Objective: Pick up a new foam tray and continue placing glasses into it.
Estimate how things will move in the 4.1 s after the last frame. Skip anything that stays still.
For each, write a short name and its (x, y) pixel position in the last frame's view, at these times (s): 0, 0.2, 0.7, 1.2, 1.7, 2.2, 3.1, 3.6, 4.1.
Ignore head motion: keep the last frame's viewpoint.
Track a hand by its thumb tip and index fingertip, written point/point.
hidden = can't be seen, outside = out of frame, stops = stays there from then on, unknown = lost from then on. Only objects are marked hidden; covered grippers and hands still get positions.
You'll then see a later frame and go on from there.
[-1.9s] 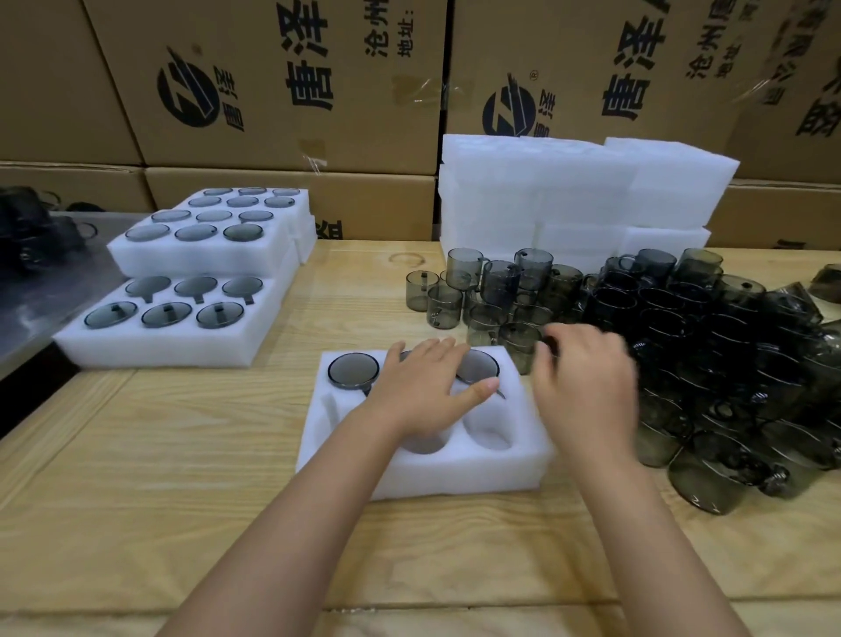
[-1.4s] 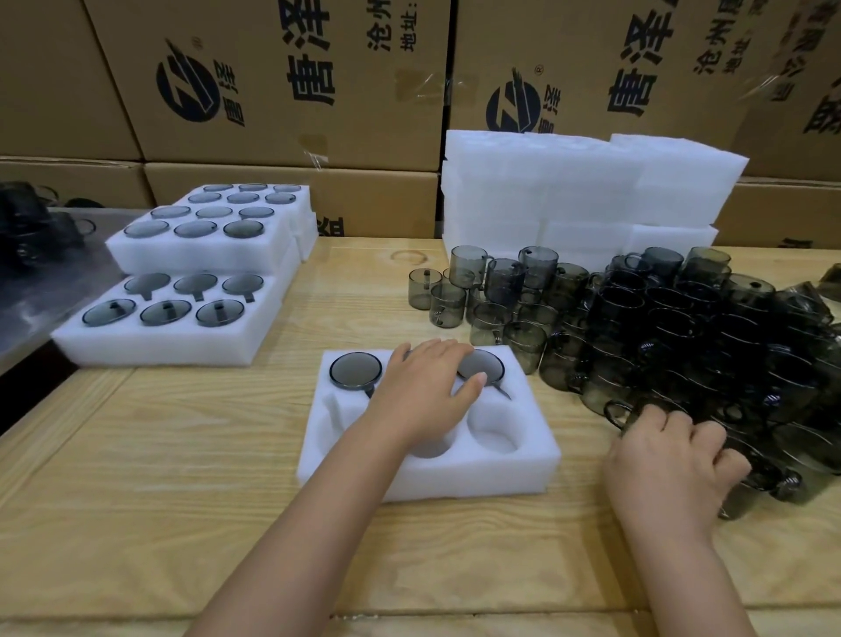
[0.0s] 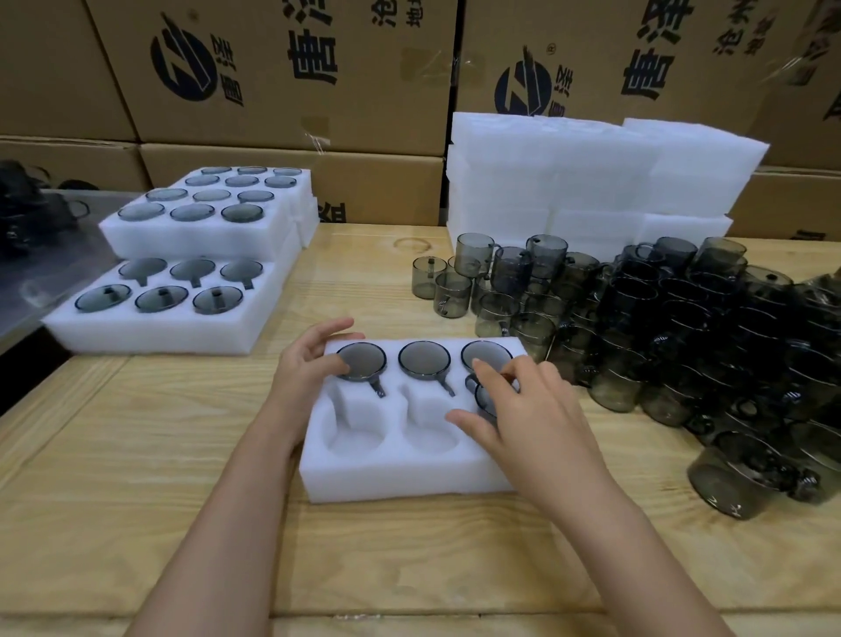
white foam tray: (420, 423) (422, 423) (425, 426) (425, 425) (443, 423) (457, 422) stops
smoky glass mug: (497, 401) (501, 405) (509, 418) (524, 422) stops
smoky glass mug: (736, 474) (736, 474) (736, 474) (736, 474) (711, 477) (614, 381) (450, 413) (455, 419) hidden
left hand: (346, 373)/(356, 327) (333, 338)/(347, 310) (535, 343)/(510, 324) (519, 343)/(485, 312) (355, 357)/(348, 323) (368, 360)/(362, 325) (364, 351)/(372, 330) (413, 294)/(417, 270) (525, 370)/(521, 352)
right hand: (450, 404)/(478, 353) (476, 377)/(466, 353) (475, 403)/(503, 329) (556, 356)/(549, 348) (688, 497)/(705, 481) (596, 398)/(599, 352) (422, 412)/(401, 386) (427, 348)/(422, 313) (431, 406)/(431, 365)

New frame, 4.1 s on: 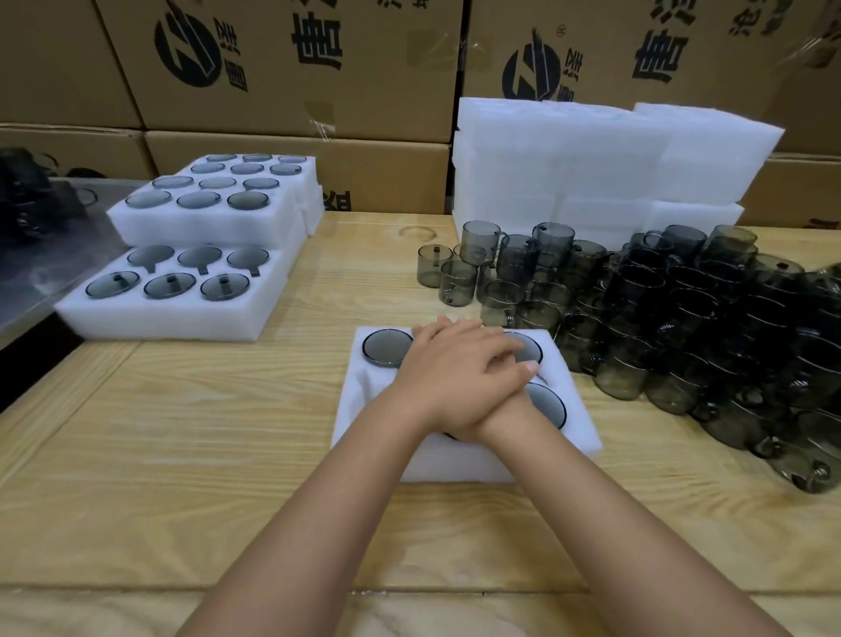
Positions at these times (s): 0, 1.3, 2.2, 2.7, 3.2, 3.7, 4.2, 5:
white foam tray: (463, 410) (465, 408) (462, 408) (465, 406) (468, 408) (466, 408) (460, 402) (381, 343)
smoky glass mug: (539, 407) (539, 407) (539, 407) (539, 407) (539, 407) (539, 407) (525, 410) (441, 350)
smoky glass mug: hidden (455, 414) (455, 414) (455, 414) (455, 414) (457, 409) (458, 404) (377, 337)
smoky glass mug: hidden (696, 328) (382, 357) (386, 394) (387, 403) (384, 416) (380, 402) (304, 324)
left hand: (530, 357)/(526, 340) (370, 338)/(367, 313) (384, 361)/(384, 318) (358, 322)/(392, 318) (370, 299)/(376, 290) (374, 332)/(344, 315) (332, 336)/(363, 360) (246, 338)/(313, 309)
right hand: (436, 393)/(436, 352) (682, 315)/(688, 309) (387, 366)/(383, 306) (354, 416)/(371, 345) (397, 322)/(403, 301) (392, 345)/(404, 321) (547, 362)/(535, 361) (462, 351)/(479, 325)

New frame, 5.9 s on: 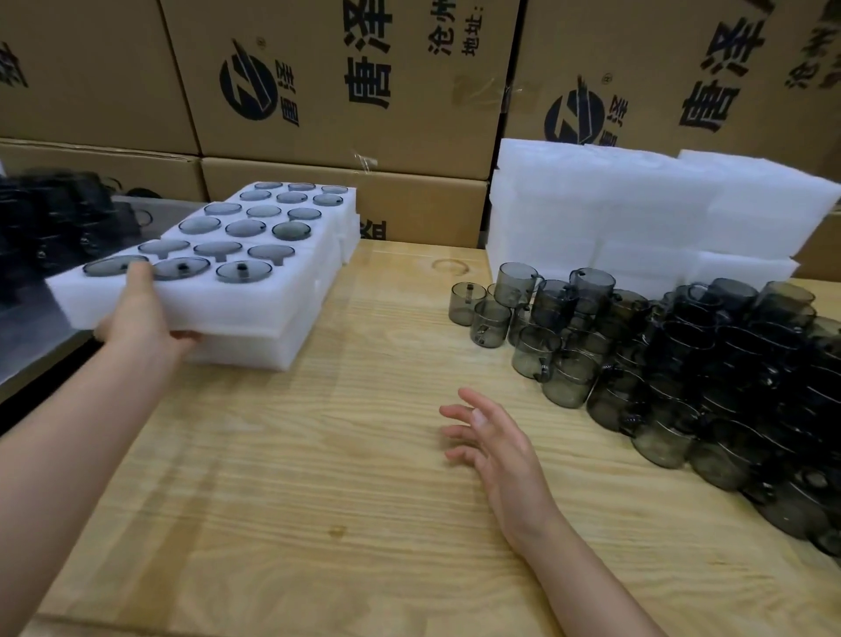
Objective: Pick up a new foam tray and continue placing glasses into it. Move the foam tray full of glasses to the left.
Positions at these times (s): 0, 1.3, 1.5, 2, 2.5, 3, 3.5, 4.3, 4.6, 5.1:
white foam tray: (548, 159) (548, 159) (548, 159) (541, 153) (474, 159) (474, 464) (478, 473) (479, 470) (487, 463) (488, 465)
smoky glass mug: (114, 265) (133, 271) stops
smoky glass mug: (569, 378) (569, 378) (569, 378) (569, 378) (569, 378) (569, 378) (571, 365) (407, 355) (424, 375) (420, 398)
left hand: (156, 253)/(139, 288) (389, 383)/(382, 366) (392, 386)/(385, 369) (393, 398)/(386, 383) (381, 368)/(381, 360) (398, 367)/(408, 361) (394, 378)/(408, 379) (408, 380)/(411, 365) (403, 355)/(412, 360) (417, 351)/(436, 361)
right hand: (469, 420)/(453, 394) (499, 317)/(484, 308) (550, 205)/(561, 174) (542, 183)/(547, 159) (594, 180)/(574, 217) (596, 469)/(579, 506) (551, 333)/(553, 322) (407, 352)/(411, 364) (417, 376)/(422, 385) (426, 390)/(430, 395)

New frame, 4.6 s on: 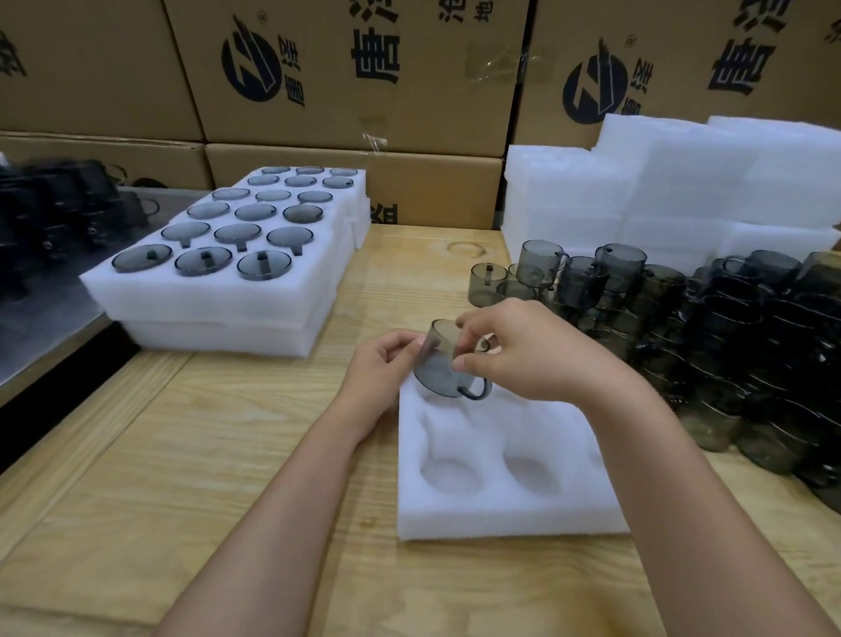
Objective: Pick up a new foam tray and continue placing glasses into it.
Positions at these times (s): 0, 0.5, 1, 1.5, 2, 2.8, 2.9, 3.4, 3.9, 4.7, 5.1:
white foam tray: (519, 449) (523, 451) (530, 449) (530, 449) (530, 449) (503, 441) (503, 442) (509, 442) stops
smoky glass mug: (449, 359) (448, 382) (450, 381) (447, 389) (453, 392) (459, 374) stops
smoky glass mug: (513, 303) (513, 303) (513, 303) (513, 303) (513, 303) (508, 313) (508, 319) (495, 341) (505, 370) (503, 379) (497, 374)
left hand: (425, 339)/(436, 344) (442, 333)/(463, 343) (436, 315)/(453, 303) (435, 343)/(430, 315) (433, 358)/(428, 320) (417, 363)/(419, 327) (404, 355)/(413, 326) (508, 348)/(509, 285) (507, 384)/(525, 322) (530, 405)/(509, 331) (512, 386)/(490, 328)
right hand: (445, 359)/(452, 368) (455, 373)/(458, 379) (437, 313)/(439, 298) (444, 353)/(437, 330) (432, 343)/(438, 322) (502, 313)/(501, 315) (497, 316)/(506, 328) (497, 329)/(514, 344) (502, 365)/(501, 320) (491, 346)/(492, 318) (498, 340)/(497, 349)

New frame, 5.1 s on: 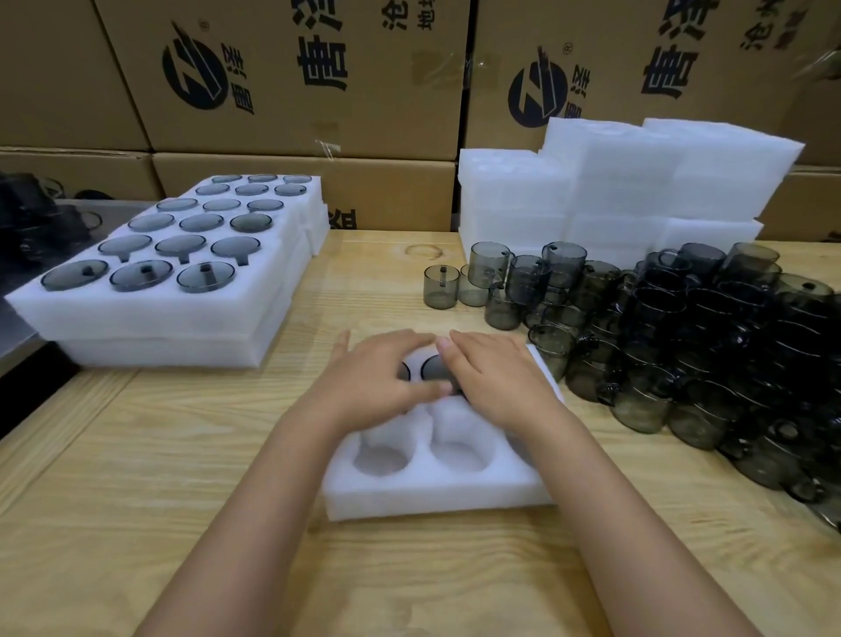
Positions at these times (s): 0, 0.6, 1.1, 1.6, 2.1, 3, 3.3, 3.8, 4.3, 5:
white foam tray: (453, 433) (420, 427) stops
smoky glass mug: (443, 373) (427, 396) stops
smoky glass mug: (552, 351) (548, 354) (549, 332) (467, 331) (495, 352) (491, 378) stops
smoky glass mug: (643, 399) (643, 399) (643, 399) (643, 399) (643, 399) (643, 399) (643, 399) (643, 399) (632, 404) (569, 406)
left hand: (454, 384)/(436, 329) (338, 387)/(347, 317) (337, 349)/(343, 313) (449, 302)/(471, 302) (501, 350)/(488, 317) (486, 361)/(476, 350) (485, 372)/(472, 359) (324, 286)/(332, 280) (332, 371)/(342, 336) (341, 363)/(343, 333)
right hand: (442, 340)/(447, 349) (558, 361)/(548, 337) (545, 349)/(545, 347) (499, 357)/(485, 341) (506, 340)/(512, 300) (508, 364)/(490, 342) (499, 380)/(482, 352) (525, 353)/(520, 327) (624, 387)/(637, 397) (557, 406)/(569, 399)

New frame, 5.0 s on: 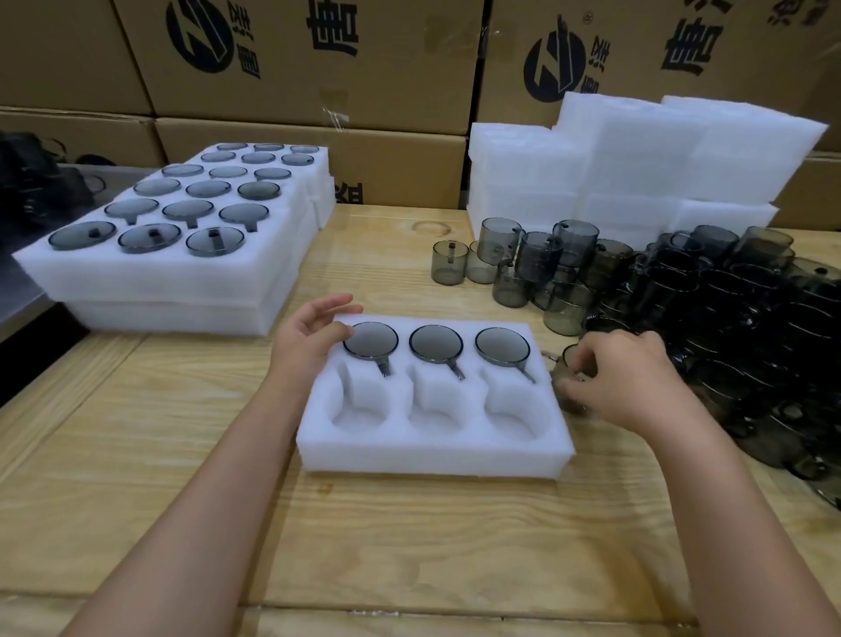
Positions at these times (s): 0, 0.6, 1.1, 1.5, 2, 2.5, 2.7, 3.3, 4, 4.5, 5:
white foam tray: (434, 395) (436, 397) (436, 397) (436, 397) (438, 387) (460, 363) (469, 365) (484, 372) stops
smoky glass mug: (578, 378) (523, 399) (518, 401) (515, 402) (572, 387) stops
smoky glass mug: (607, 348) (607, 348) (607, 348) (607, 348) (599, 350) (604, 344) (546, 331) (486, 371) (487, 376) stops
left hand: (349, 333)/(353, 302) (416, 298)/(435, 285) (575, 369)/(582, 342) (511, 331)/(494, 289) (379, 341)/(361, 291) (390, 318)/(380, 286) (395, 346)/(396, 292) (407, 337)/(409, 298) (525, 359)/(506, 321) (316, 310)/(345, 308) (337, 320)/(358, 320)
right hand: (565, 380)/(576, 374) (490, 381)/(506, 366) (464, 415)/(455, 334) (468, 386)/(465, 323) (577, 349)/(595, 347) (581, 332)/(605, 336) (537, 316)/(570, 286) (457, 386)/(466, 342) (469, 385)/(457, 322) (615, 293)/(637, 269) (657, 288)/(661, 283)

